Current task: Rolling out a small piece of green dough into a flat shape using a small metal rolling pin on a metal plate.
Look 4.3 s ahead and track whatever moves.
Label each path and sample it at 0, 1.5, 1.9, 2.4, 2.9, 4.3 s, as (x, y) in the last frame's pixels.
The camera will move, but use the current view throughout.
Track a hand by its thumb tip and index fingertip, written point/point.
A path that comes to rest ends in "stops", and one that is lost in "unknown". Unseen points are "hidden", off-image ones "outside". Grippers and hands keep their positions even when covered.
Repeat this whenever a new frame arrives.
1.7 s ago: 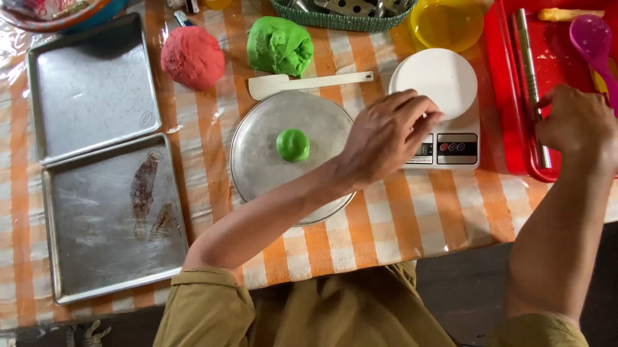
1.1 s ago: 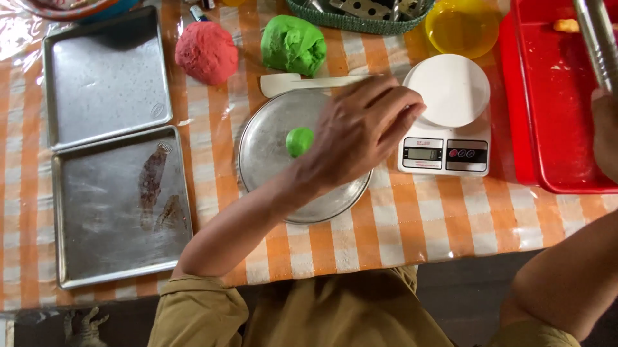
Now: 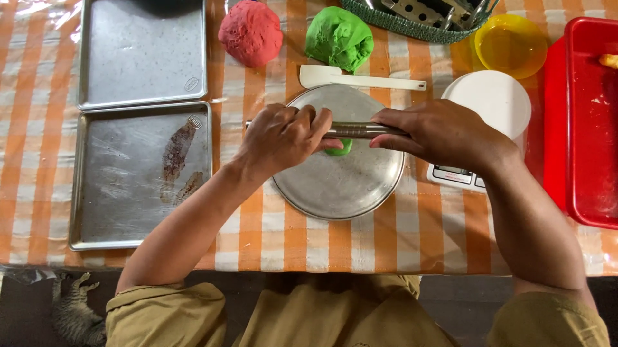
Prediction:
small metal rolling pin: (333, 129) (337, 135) (341, 150) (340, 152) (340, 140) (337, 126)
left hand: (339, 143)/(317, 125) (307, 143)/(296, 137) (309, 165)/(303, 151) (308, 166)/(302, 152) (310, 144)/(304, 137) (311, 133)/(305, 125)
right hand: (373, 142)/(378, 138) (367, 136)/(366, 130) (375, 158)/(373, 145) (376, 159)/(375, 148) (370, 142)/(369, 135) (364, 133)/(366, 122)

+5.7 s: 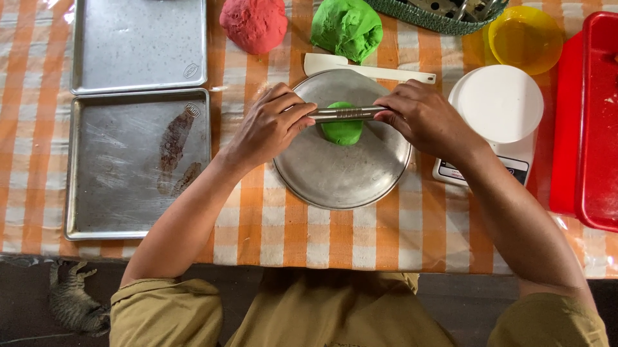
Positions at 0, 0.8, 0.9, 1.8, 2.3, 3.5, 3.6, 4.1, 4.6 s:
small metal rolling pin: (344, 114) (344, 118) (344, 117) (344, 124) (345, 136) (346, 155) (346, 153) (346, 142) (348, 135)
left hand: (313, 117)/(312, 110) (315, 122)/(314, 110) (315, 123)/(314, 111) (321, 131)/(315, 113) (319, 144)/(313, 134) (319, 172)/(312, 153) (319, 169)/(311, 152) (327, 159)/(315, 136) (324, 144)/(313, 136)
right hand: (373, 115)/(376, 107) (376, 117)/(379, 110) (376, 117)/(376, 111) (373, 136)/(377, 109) (374, 142)/(380, 131) (377, 170)/(378, 148) (376, 167)/(378, 148) (368, 147)/(374, 129) (370, 141)/(373, 130)

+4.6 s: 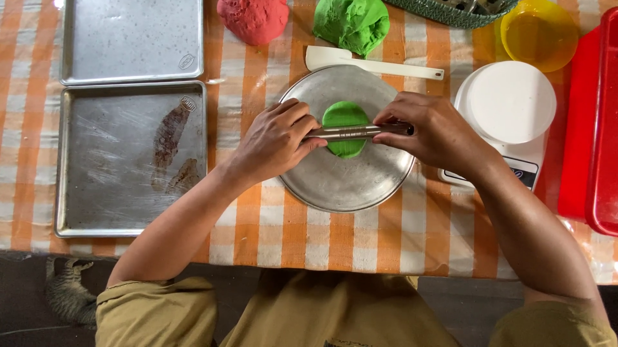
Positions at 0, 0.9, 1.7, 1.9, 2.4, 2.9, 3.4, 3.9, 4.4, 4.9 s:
small metal rolling pin: (351, 132) (348, 119) (348, 114) (347, 112) (347, 103) (345, 93) (348, 105) (347, 108) (349, 117) (349, 122)
left hand: (325, 141)/(315, 132) (318, 124)/(309, 117) (314, 125)/(312, 108) (312, 123)/(306, 110) (314, 112)/(310, 96) (311, 102)/(307, 90) (309, 112)/(311, 105) (310, 111)/(314, 98) (315, 125)/(320, 111) (316, 125)/(318, 119)
right hand: (374, 139)/(377, 127) (378, 122)/(379, 113) (378, 127)/(377, 103) (381, 122)/(383, 105) (378, 115)/(377, 89) (380, 98)/(385, 86) (385, 111)/(386, 102) (380, 108)/(378, 97) (379, 124)/(380, 108) (375, 127)/(380, 114)

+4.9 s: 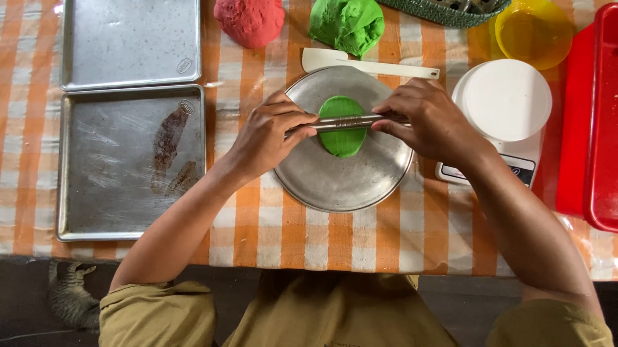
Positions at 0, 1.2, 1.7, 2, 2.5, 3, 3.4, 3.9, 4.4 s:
small metal rolling pin: (346, 122) (346, 134) (346, 139) (346, 142) (349, 149) (349, 154) (346, 142) (345, 137) (344, 134)
left hand: (314, 127)/(316, 120) (321, 141)/(313, 129) (321, 149)/(309, 138) (323, 158)/(310, 139) (321, 164)/(305, 149) (316, 175)/(305, 152) (319, 151)/(303, 143) (315, 146)/(306, 139) (313, 144)/(307, 134)
right hand: (372, 128)/(377, 114) (371, 141)/(377, 118) (371, 145)/(378, 132) (374, 154)/(381, 133) (383, 156)/(384, 142) (387, 167)/(381, 144) (379, 148)/(383, 138) (380, 143)/(383, 133) (374, 142)/(376, 129)

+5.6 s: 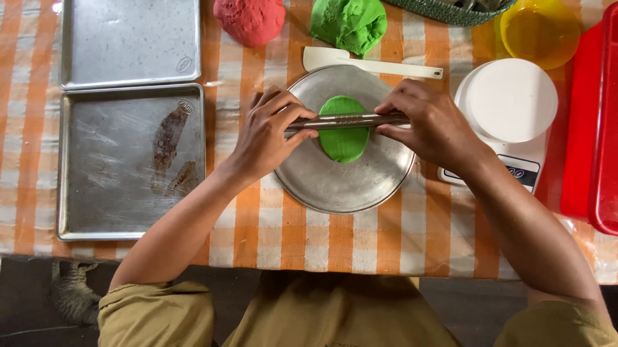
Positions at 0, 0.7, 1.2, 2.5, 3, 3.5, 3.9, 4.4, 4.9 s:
small metal rolling pin: (347, 120) (345, 113) (345, 107) (344, 108) (344, 107) (344, 120) (346, 120) (346, 129) (346, 137)
left hand: (315, 130)/(312, 115) (315, 120)/(311, 110) (311, 117)/(311, 103) (310, 118)/(308, 106) (310, 109)/(310, 102) (313, 130)/(311, 116) (316, 125)/(313, 118) (319, 139)/(315, 124) (322, 144)/(313, 134)
right hand: (376, 130)/(380, 114) (376, 121)/(378, 108) (378, 113)/(379, 97) (381, 113)/(381, 100) (374, 108)/(372, 96) (376, 129)/(380, 114) (371, 122)/(374, 114) (373, 139)/(379, 123) (372, 143)/(379, 131)

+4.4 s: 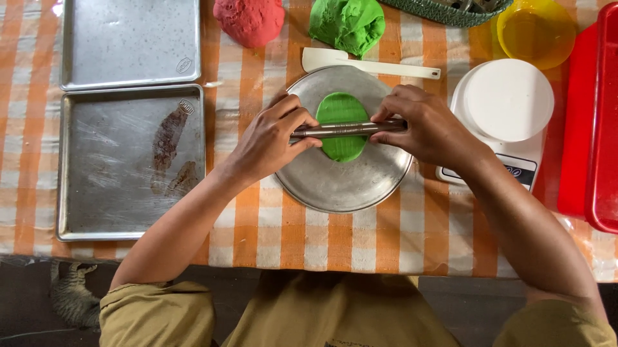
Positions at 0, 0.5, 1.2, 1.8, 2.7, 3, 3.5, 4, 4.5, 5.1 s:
small metal rolling pin: (346, 129) (346, 137) (347, 144) (349, 152) (349, 161) (349, 164) (348, 156) (348, 150) (348, 143) (347, 139)
left hand: (319, 139)/(315, 124) (322, 143)/(313, 134) (323, 152)/(314, 145) (324, 166)/(317, 151) (324, 178)/(315, 160) (322, 184)/(317, 163) (327, 168)/(313, 155) (326, 161)/(312, 147) (329, 150)/(313, 141) (325, 144)/(308, 137)
right hand: (372, 139)/(378, 123) (371, 143)/(378, 131) (379, 150)/(382, 139) (382, 162)/(380, 146) (379, 172)/(379, 151) (382, 174)/(376, 150) (377, 167)/(385, 152) (375, 158)/(379, 144) (376, 144)/(380, 141) (379, 143)/(381, 136)

